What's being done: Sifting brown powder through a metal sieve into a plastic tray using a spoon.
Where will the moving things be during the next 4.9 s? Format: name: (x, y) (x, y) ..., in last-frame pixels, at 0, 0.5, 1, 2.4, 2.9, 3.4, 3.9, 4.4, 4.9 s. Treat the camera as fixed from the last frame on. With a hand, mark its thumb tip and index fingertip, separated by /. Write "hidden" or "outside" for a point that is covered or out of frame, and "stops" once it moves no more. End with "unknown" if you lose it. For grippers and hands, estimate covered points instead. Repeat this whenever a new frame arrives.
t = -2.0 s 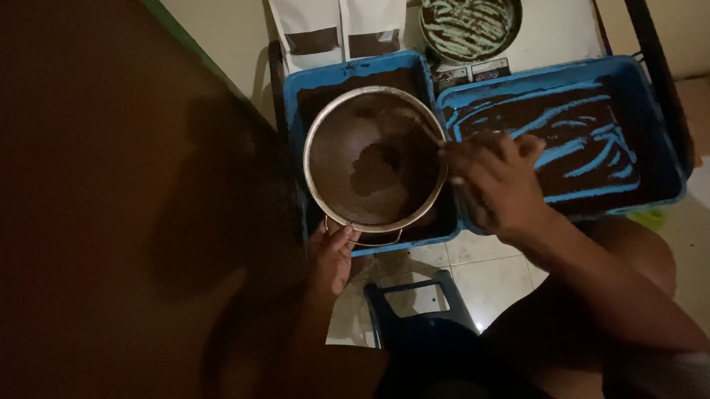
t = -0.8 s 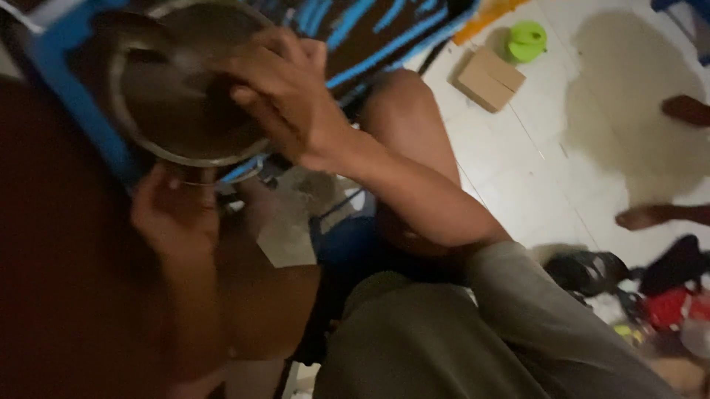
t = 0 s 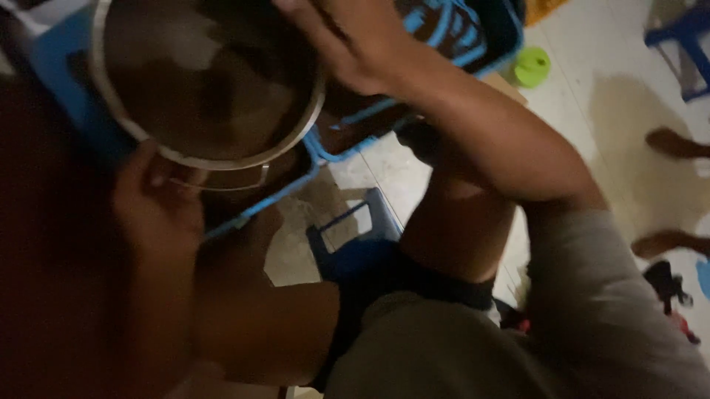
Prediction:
round metal sieve: (209, 61) (228, 66) (220, 58) (113, 24) (110, 28) (103, 32) (95, 33) (96, 34) (87, 35)
metal spoon: (236, 32) outside (258, 29) outside (295, 30) (319, 72) outside (276, 11) (302, 52)
left hand: (155, 146)/(149, 159) (177, 137)/(188, 134) (176, 122)/(186, 134) (100, 115)/(119, 121) (97, 117)/(113, 123) (92, 122)/(104, 126) (85, 125)/(100, 130) (88, 124)/(104, 126) (77, 127)/(94, 131)

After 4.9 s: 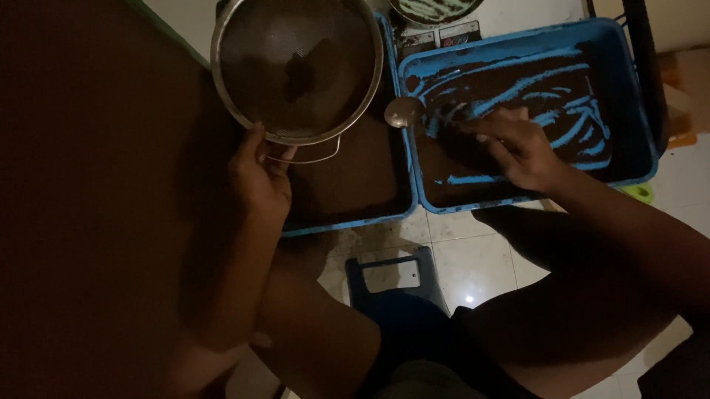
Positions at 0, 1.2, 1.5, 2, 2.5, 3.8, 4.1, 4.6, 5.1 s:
round metal sieve: (297, 61) (299, 65) (299, 64) (299, 59) (298, 66) (308, 63) (318, 67) (329, 64) (334, 70)
metal spoon: (442, 120) (427, 138) (444, 57) (442, 69) (434, 107) (424, 53) (430, 49) (428, 72) outside
left hand: (257, 120)/(264, 126) (260, 124)/(264, 133) (256, 128)/(264, 124) (259, 124)/(265, 129) (258, 126)/(265, 116) (274, 132)/(270, 137) (287, 128)/(279, 129) (291, 119)/(291, 120) (294, 129)/(294, 124)
right hand: (486, 134)/(466, 126) (469, 162)/(448, 152) (482, 81)/(461, 64) (481, 88)/(463, 77) (485, 138)/(467, 124) (462, 86)/(471, 84) (474, 48)/(455, 45) (445, 69)/(432, 71) outside

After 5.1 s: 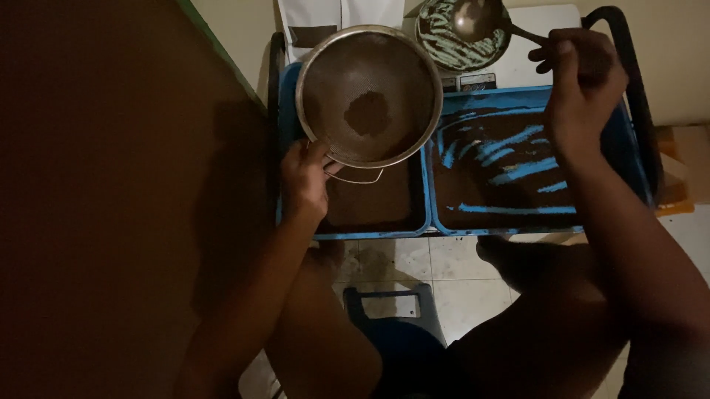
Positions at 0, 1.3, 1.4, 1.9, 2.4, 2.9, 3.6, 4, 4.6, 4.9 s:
round metal sieve: (368, 96) (385, 107) (381, 106) (375, 108) (384, 117) (374, 116) stops
metal spoon: (519, 32) (426, 86) (423, 94) (411, 113) (421, 68) (420, 110) (403, 101) (417, 111) (424, 67) (405, 98)
left hand: (326, 142)/(326, 139) (331, 146)/(337, 139) (331, 144)/(335, 144) (336, 143)/(333, 152) (333, 147)/(332, 153) (331, 146)/(331, 150) (332, 143)/(331, 145) (333, 144)/(334, 148) (329, 147)/(326, 150) (326, 144)/(324, 145)
right hand: (564, 40)/(555, 36) (460, 96)/(443, 89) (461, 120)/(438, 93) (437, 112)/(430, 119) (465, 83)/(451, 79) (438, 124)/(434, 123) (438, 136)/(426, 124) (443, 137)/(436, 127) (477, 88)/(456, 87) (435, 131)/(421, 121)

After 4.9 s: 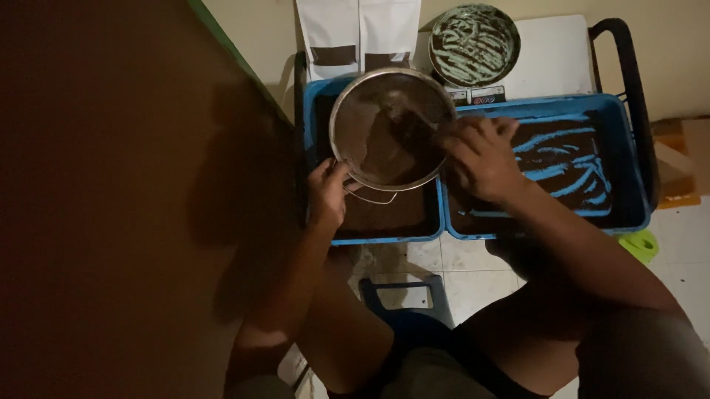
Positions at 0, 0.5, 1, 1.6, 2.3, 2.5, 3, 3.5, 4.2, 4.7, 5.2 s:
round metal sieve: (393, 130) (386, 131) (387, 135) (393, 129) (401, 131) (402, 133) (392, 131) (381, 119) (377, 113) (377, 110) (381, 115)
metal spoon: (424, 122) (411, 150) (427, 130) (420, 150) (439, 111) (435, 118) (437, 123) (467, 97) (440, 145) (438, 148) (454, 128)
left hand: (351, 159)/(348, 159) (347, 163)/(345, 165) (344, 164)/(342, 164) (358, 163)/(354, 165) (359, 162)/(356, 161) (361, 162)/(354, 163) (354, 161)/(352, 161) (342, 163)/(341, 152) (342, 153)/(338, 158) (333, 153)/(330, 157) (339, 151)/(335, 155)
right hand: (451, 151)/(438, 142) (441, 144)/(431, 151) (454, 163)/(448, 158) (447, 150)/(441, 156) (463, 144)/(457, 144) (458, 136)/(454, 134) (474, 114)/(456, 122) (521, 110)/(512, 121) (450, 146)/(444, 153) (458, 133)/(453, 138) (478, 122)/(473, 128)

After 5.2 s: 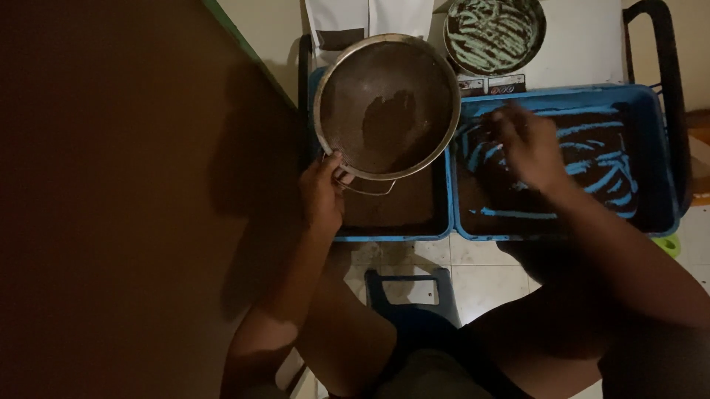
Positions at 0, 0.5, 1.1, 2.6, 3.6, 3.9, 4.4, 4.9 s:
round metal sieve: (387, 107) (399, 118) (391, 118) (394, 112) (369, 107) (375, 114) (377, 98) (415, 102)
metal spoon: (466, 122) (462, 127) (438, 122) (493, 75) (446, 135) (435, 149) (487, 152) (473, 160)
left hand: (342, 146)/(338, 149) (355, 149)/(353, 155) (346, 152)/(346, 157) (342, 141)/(340, 148) (336, 167)/(331, 158) (341, 171)/(335, 160) (345, 161)/(339, 153) (384, 165)/(376, 154)
right hand: (493, 116)/(487, 122) (500, 144)/(489, 140) (466, 148)/(462, 141) (535, 102)/(523, 98) (453, 169)/(440, 158) (444, 173)/(438, 169) (467, 171)/(466, 164) (450, 178)/(448, 175)

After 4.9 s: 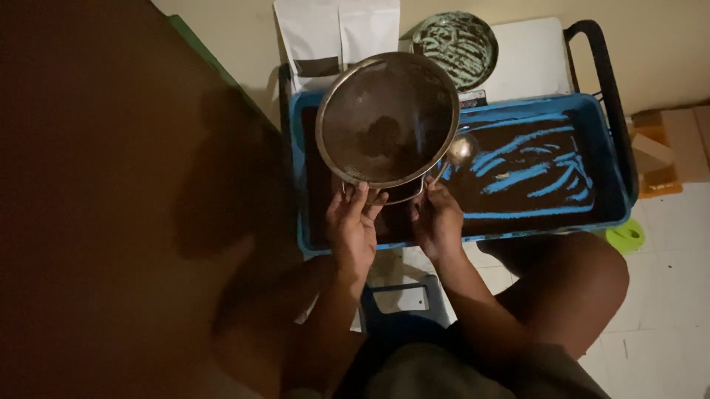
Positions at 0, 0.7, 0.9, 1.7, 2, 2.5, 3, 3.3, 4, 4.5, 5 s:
round metal sieve: (387, 121) (368, 148) (354, 152) (351, 157) (358, 160) (360, 165) (373, 171) (369, 167) (349, 159) (364, 149) (357, 162)
metal spoon: (445, 168) (428, 160) (401, 155) (457, 166) (434, 189) (451, 165) (398, 186) (440, 165) (587, 168) (482, 229) (576, 138)
left hand: (364, 179)/(356, 169) (325, 187)/(320, 190) (316, 191)/(312, 192) (318, 203)/(316, 203) (323, 206)/(322, 206) (326, 207)/(321, 210) (336, 211)/(333, 213) (331, 211)/(327, 208) (322, 212)/(316, 200) (334, 197)/(327, 193) (329, 211)/(321, 210)
right hand: (426, 187)/(424, 184) (451, 174)/(440, 164) (429, 179)/(430, 162) (454, 191)/(452, 194) (431, 214)/(427, 208) (463, 198)/(460, 185) (425, 207)/(414, 191) (472, 192)/(467, 184) (592, 179)/(599, 164) (480, 260)/(480, 263) (565, 167)/(570, 150)

